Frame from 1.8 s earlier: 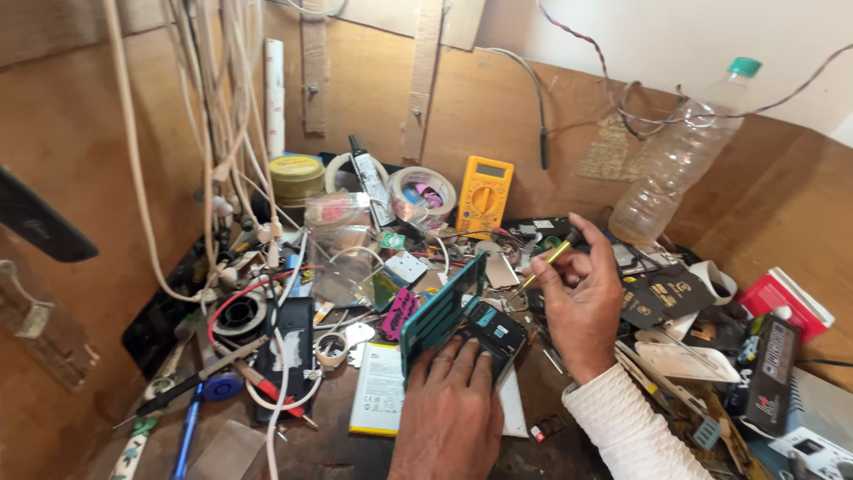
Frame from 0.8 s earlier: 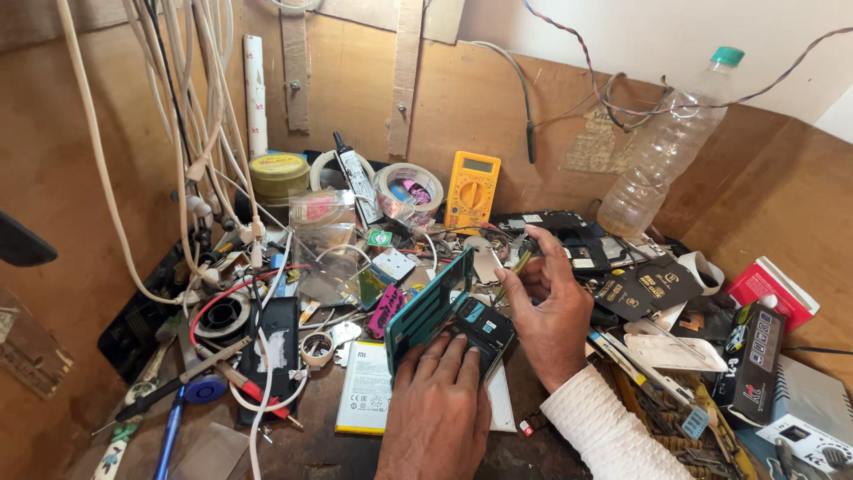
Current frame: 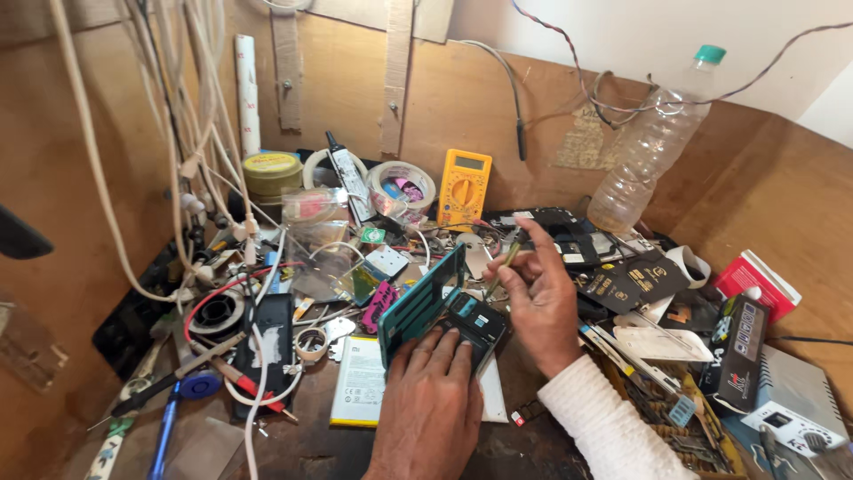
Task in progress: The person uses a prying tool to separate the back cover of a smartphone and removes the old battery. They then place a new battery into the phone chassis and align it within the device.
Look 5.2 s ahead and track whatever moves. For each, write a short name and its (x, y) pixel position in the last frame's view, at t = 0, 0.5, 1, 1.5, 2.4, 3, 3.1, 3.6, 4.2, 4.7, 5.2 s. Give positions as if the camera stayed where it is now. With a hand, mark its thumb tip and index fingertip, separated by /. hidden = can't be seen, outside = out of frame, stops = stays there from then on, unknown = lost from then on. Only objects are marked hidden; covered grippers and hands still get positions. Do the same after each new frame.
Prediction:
opened black smartphone chassis: (461, 339) (461, 338) (459, 337) (459, 337) (459, 339) (459, 338) (461, 340) (448, 350) stops
left hand: (472, 381)/(463, 342) (470, 381)/(460, 343) (469, 381)/(460, 342) (469, 379)/(459, 341) (469, 380)/(459, 342) (471, 378)/(461, 342) (483, 387)/(480, 354) outside outside outside outside
right hand: (497, 270)/(516, 220) (499, 262)/(513, 228) (505, 252)/(515, 216) (494, 266)/(509, 220) (498, 269)/(518, 213) (492, 263)/(508, 218) (499, 265)/(515, 211) (495, 259)/(510, 216) (492, 253)/(510, 212) (497, 254)/(512, 209) (514, 263)/(534, 216)

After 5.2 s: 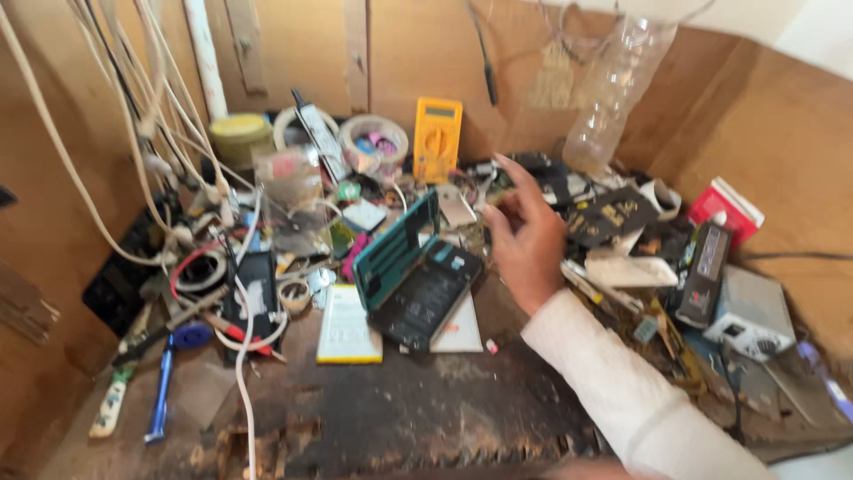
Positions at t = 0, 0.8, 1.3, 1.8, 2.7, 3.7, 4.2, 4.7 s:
yellow-green precision screwdriver: (488, 221) (549, 257) (555, 273) hidden hidden hidden hidden hidden
left hand: (594, 465)/(594, 447) (444, 318)/(434, 289) (454, 323)/(436, 295) stops
right hand: (489, 209)/(505, 161) (563, 257)/(574, 256) (536, 273)/(547, 269) (460, 278)/(468, 241) (467, 278)/(472, 241) (465, 273)/(471, 257) stops

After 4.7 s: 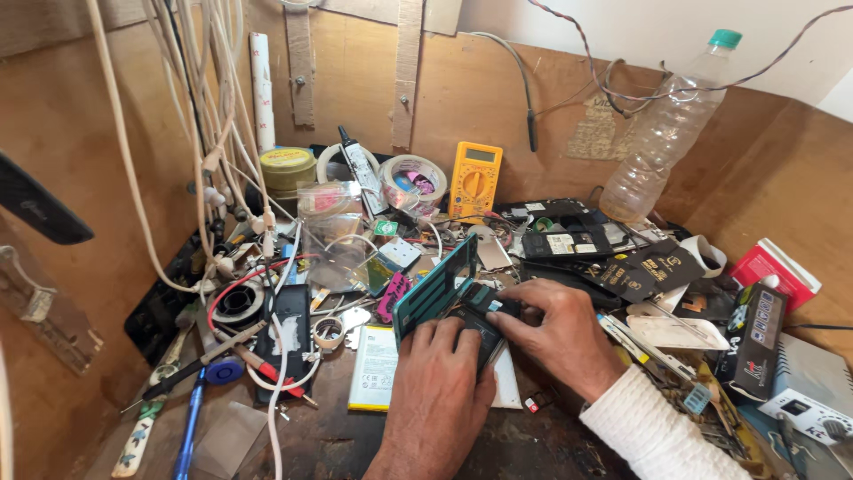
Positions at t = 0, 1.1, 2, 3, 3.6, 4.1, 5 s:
yellow-green precision screwdriver: hidden hidden hidden hidden hidden (585, 304) (506, 260)
left hand: (486, 373)/(472, 343) (486, 373)/(475, 343) (489, 367)/(479, 318) (486, 368)/(477, 318) (486, 370)/(475, 319) (489, 373)/(476, 320) (489, 377)/(482, 323)
right hand: (497, 321)/(504, 297) (500, 320)/(508, 286) (497, 312)/(509, 275) (592, 325)/(611, 319) (586, 357)/(608, 352) (600, 285)/(598, 274) (511, 244)/(527, 213)

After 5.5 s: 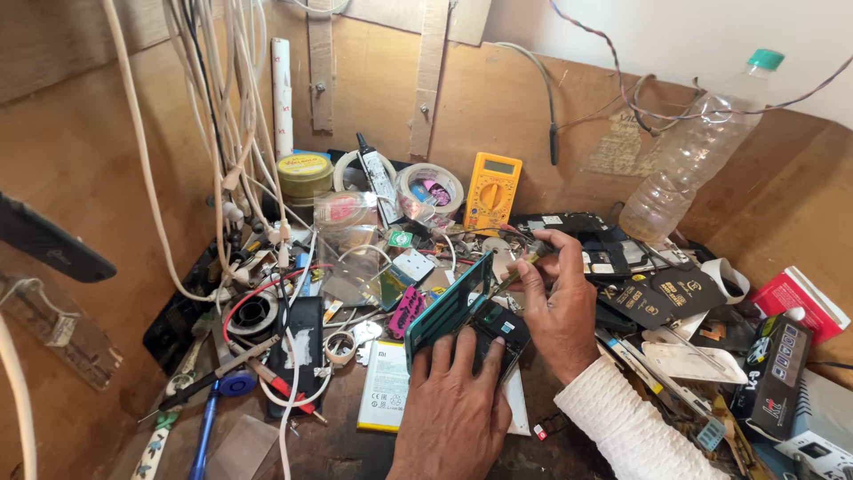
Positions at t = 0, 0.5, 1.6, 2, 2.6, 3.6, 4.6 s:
yellow-green precision screwdriver: (512, 276) (501, 275) (500, 278) (500, 275) (546, 278) (546, 326) hidden
right hand: (522, 262)/(535, 233) (494, 267)/(512, 226) (504, 259)/(522, 215) (505, 260)/(522, 214) (548, 261)/(561, 220) (514, 347)/(529, 323) (529, 351)/(526, 326)

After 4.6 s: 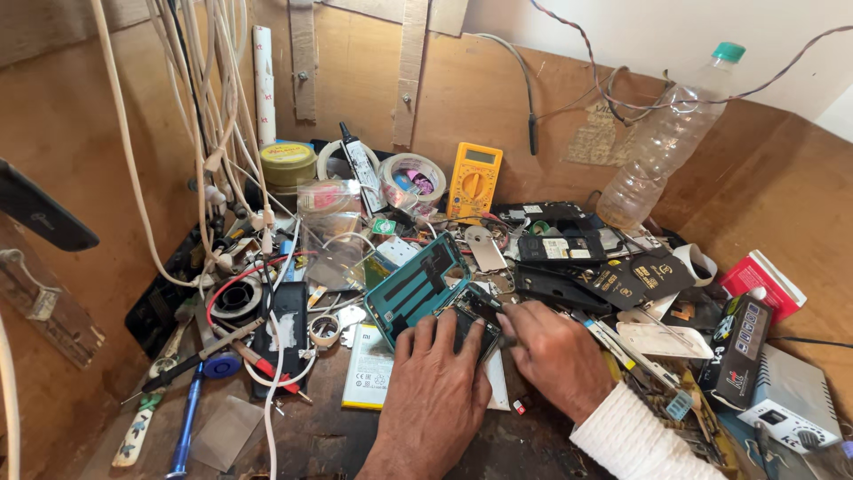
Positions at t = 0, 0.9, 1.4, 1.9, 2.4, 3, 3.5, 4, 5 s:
yellow-green precision screwdriver: hidden (576, 434) (565, 426) (565, 423) (550, 321) (522, 318) (520, 312) (584, 338) (579, 314)
black and teal motherboard cover: (486, 308) (544, 381) (538, 370) stops
left hand: (481, 372)/(474, 322) (479, 369)/(473, 322) (477, 371)/(458, 307) (476, 376)/(457, 336) (475, 377)/(455, 334) (476, 377)/(457, 334) (477, 375)/(456, 331) (469, 379)/(437, 303) (439, 388)/(407, 314)
right hand: (510, 335)/(507, 311) (587, 433)/(571, 383) (570, 431)/(555, 378) (579, 433)/(556, 378) (512, 320)/(518, 322) (498, 318)/(503, 319) (493, 311)/(495, 325) (571, 280)/(553, 292) (580, 318)/(580, 309)

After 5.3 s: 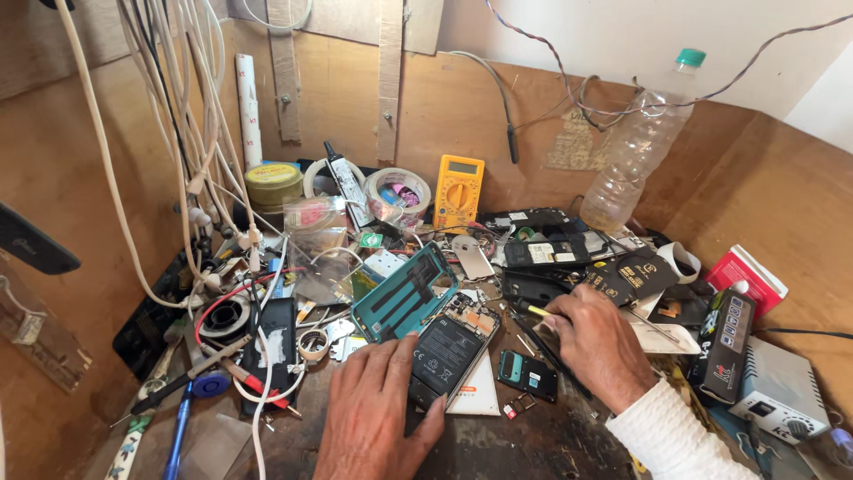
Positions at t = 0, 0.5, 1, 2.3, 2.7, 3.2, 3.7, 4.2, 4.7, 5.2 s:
yellow-green precision screwdriver: (542, 313) (521, 317) (527, 333) (527, 333) (527, 333) hidden hidden hidden hidden hidden
white and blue prying blade: (604, 348) (604, 348) (604, 348) (611, 319) (550, 348) (515, 378) (508, 373) (512, 342) (514, 369) (509, 371)
left hand: (437, 403)/(407, 326) (446, 408)/(409, 327) (442, 412)/(408, 328) (448, 412)/(413, 331) (455, 408)/(413, 330) (465, 412)/(422, 333) (470, 412)/(429, 332) (468, 409)/(428, 333) (460, 402)/(422, 325) (459, 406)/(417, 323)
right hand: (548, 320)/(552, 318) (530, 320)/(536, 312) (618, 310)/(627, 308) (625, 315)/(630, 310) (550, 340)/(542, 330) (500, 347)/(494, 352) (497, 345)/(500, 349) (497, 336)/(512, 343) (499, 341)/(498, 351) (491, 345)/(505, 362)

